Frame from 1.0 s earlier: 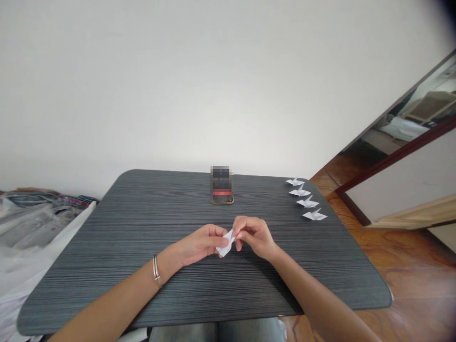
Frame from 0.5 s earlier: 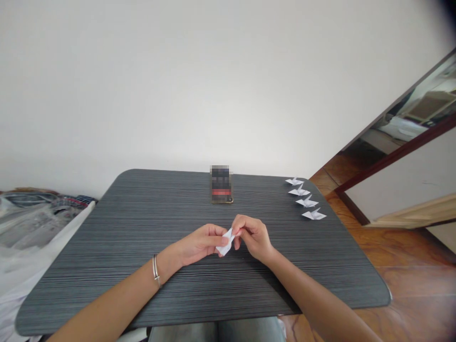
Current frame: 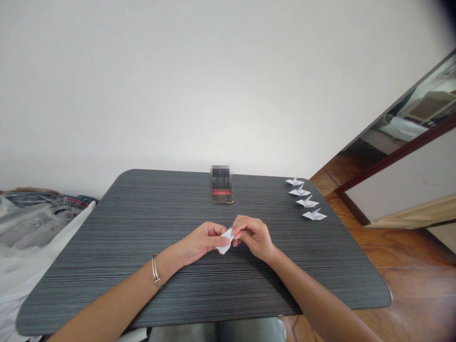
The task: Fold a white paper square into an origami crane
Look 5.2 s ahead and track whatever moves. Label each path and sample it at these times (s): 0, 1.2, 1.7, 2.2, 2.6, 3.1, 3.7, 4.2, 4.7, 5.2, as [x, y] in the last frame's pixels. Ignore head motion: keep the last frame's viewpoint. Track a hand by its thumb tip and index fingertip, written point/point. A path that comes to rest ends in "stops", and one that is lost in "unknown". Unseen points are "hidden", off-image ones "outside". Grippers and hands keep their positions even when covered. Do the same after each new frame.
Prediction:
partly folded white paper crane: [226, 240] [225, 231] [226, 233] [228, 235] [227, 236] [226, 231] [226, 228] stops
left hand: [233, 242]/[229, 247] [234, 233]/[224, 239] [231, 232]/[229, 238] [232, 235]/[231, 241] [232, 236]/[229, 242] [233, 232]/[227, 238] [232, 231]/[226, 236] [225, 226]/[228, 226] [224, 227]/[229, 227] [227, 228]/[232, 227]
right hand: [234, 232]/[234, 237] [231, 228]/[233, 226] [231, 231]/[234, 226] [234, 231]/[235, 233] [235, 233]/[236, 235] [238, 230]/[235, 234] [238, 228]/[235, 233] [235, 223]/[234, 227] [232, 226]/[233, 231] [232, 224]/[234, 230]

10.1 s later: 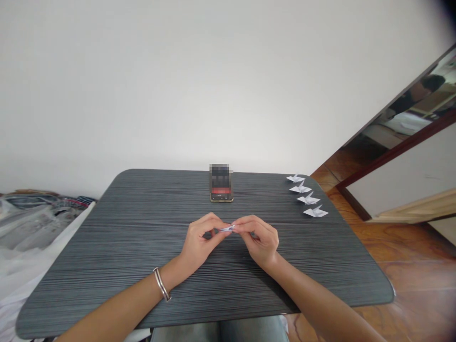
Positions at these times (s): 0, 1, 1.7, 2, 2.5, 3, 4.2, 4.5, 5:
right hand: [237, 228]/[232, 232] [234, 230]/[234, 232] [234, 229]/[237, 227] [233, 223]/[238, 222] [231, 224]/[230, 223] [234, 221]/[232, 224] [230, 222]/[229, 224] [229, 222]/[231, 226] [230, 220]/[231, 228]

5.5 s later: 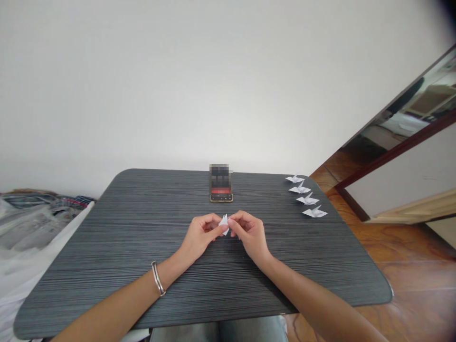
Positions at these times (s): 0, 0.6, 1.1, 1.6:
left hand: [230, 226]/[225, 231] [228, 224]/[225, 229] [226, 222]/[224, 224] [225, 221]/[218, 219]
right hand: [229, 221]/[229, 224] [235, 213]/[230, 217] [234, 213]/[230, 219] [225, 220]/[227, 223]

